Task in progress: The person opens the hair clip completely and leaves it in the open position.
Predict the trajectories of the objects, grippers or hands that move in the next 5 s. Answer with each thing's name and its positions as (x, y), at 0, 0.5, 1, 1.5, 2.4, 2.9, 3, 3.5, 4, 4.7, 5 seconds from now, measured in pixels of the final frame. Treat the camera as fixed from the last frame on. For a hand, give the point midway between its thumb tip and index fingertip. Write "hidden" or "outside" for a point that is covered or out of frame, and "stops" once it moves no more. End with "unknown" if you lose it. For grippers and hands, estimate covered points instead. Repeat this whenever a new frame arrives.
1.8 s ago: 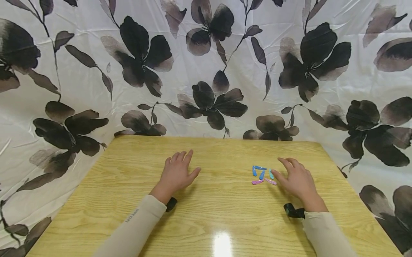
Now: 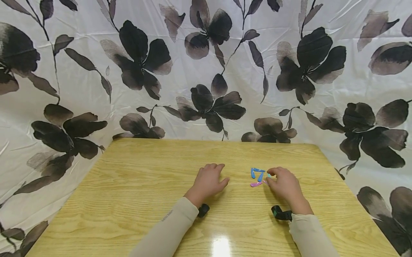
left hand: (220, 171) (225, 174) (231, 178) (234, 180) (240, 182) (243, 185) (243, 185) (243, 184) (241, 183) (242, 180) (239, 178)
right hand: (259, 174) (257, 178) (256, 181) (255, 183) (255, 184) (255, 183) (254, 183) (253, 183) (254, 185) (252, 184) (250, 181)

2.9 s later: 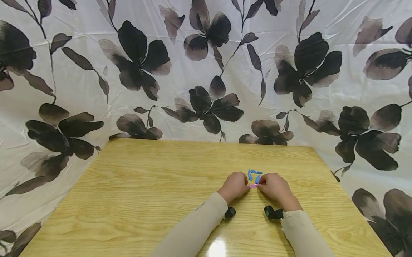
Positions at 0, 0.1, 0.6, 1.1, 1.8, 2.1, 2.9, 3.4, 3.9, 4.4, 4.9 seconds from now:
pink snap hair clip: (254, 186) (254, 186) (253, 186) (253, 186) (251, 185) (248, 183) (239, 179) (231, 180) (224, 179) (220, 179) (219, 179)
left hand: (240, 187) (241, 187) (241, 185) (239, 185) (239, 182) (237, 180) (229, 177) (221, 177) (214, 176) (210, 177) (208, 179)
right hand: (252, 185) (252, 185) (251, 185) (251, 187) (250, 185) (247, 183) (237, 179) (229, 179) (222, 178) (219, 179) (218, 179)

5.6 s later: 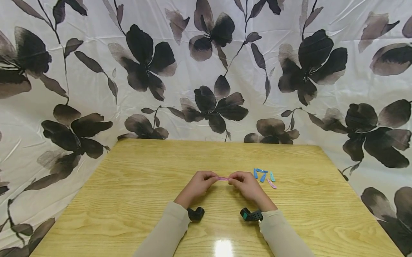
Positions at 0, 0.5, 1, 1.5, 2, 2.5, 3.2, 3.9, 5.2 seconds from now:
pink snap hair clip: (223, 178) (222, 179) (222, 179) (222, 180) (222, 180) (222, 182) (221, 182) (220, 186) (219, 189)
left hand: (214, 177) (214, 177) (214, 177) (213, 178) (213, 179) (214, 180) (213, 180) (212, 183) (210, 187)
right hand: (222, 179) (221, 179) (221, 179) (222, 180) (222, 180) (222, 180) (220, 180) (218, 186) (217, 189)

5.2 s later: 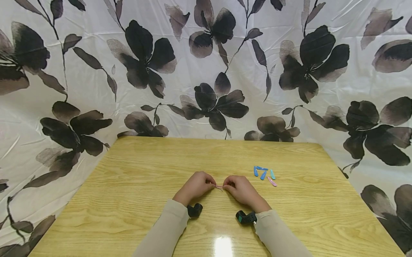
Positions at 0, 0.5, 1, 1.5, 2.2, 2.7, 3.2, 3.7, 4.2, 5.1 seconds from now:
left hand: (210, 184) (210, 184) (209, 183) (210, 181) (222, 174) (230, 172) (237, 172) (241, 174) (245, 176) (249, 176)
right hand: (217, 186) (217, 186) (218, 186) (217, 185) (228, 173) (233, 165) (240, 159) (244, 160) (246, 163) (248, 166)

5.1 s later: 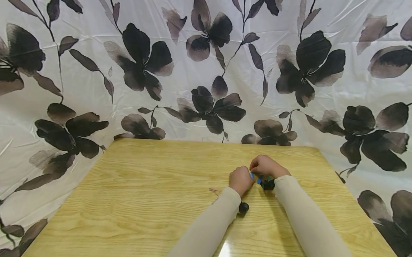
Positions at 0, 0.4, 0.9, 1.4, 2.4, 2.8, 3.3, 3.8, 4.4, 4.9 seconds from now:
blue snap hair clip: (252, 176) (251, 175) (251, 173) (247, 171) (236, 167) (232, 167) (223, 167) (218, 170) (217, 174) (215, 175)
left hand: (245, 179) (244, 178) (239, 178) (234, 174) (224, 166) (221, 166) (212, 165) (208, 169) (207, 172) (205, 174)
right hand: (245, 169) (246, 170) (247, 168) (245, 166) (235, 167) (231, 167) (222, 167) (218, 170) (216, 173) (214, 175)

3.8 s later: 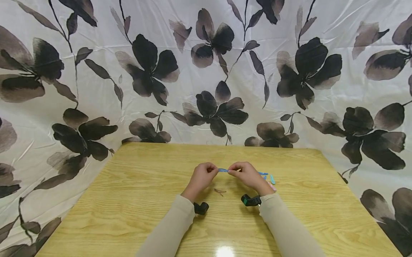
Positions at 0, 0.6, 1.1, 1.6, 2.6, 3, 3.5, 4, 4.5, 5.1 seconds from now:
blue snap hair clip: (223, 170) (222, 174) (219, 175) (219, 176) (219, 176) (218, 176) (218, 177) (218, 177) (218, 177) (217, 180)
left hand: (213, 169) (212, 173) (210, 174) (210, 174) (209, 174) (209, 174) (209, 175) stops
right hand: (222, 171) (220, 174) (219, 175) (218, 176) (217, 176) (217, 176) (217, 176) (217, 177) (217, 176) (215, 179)

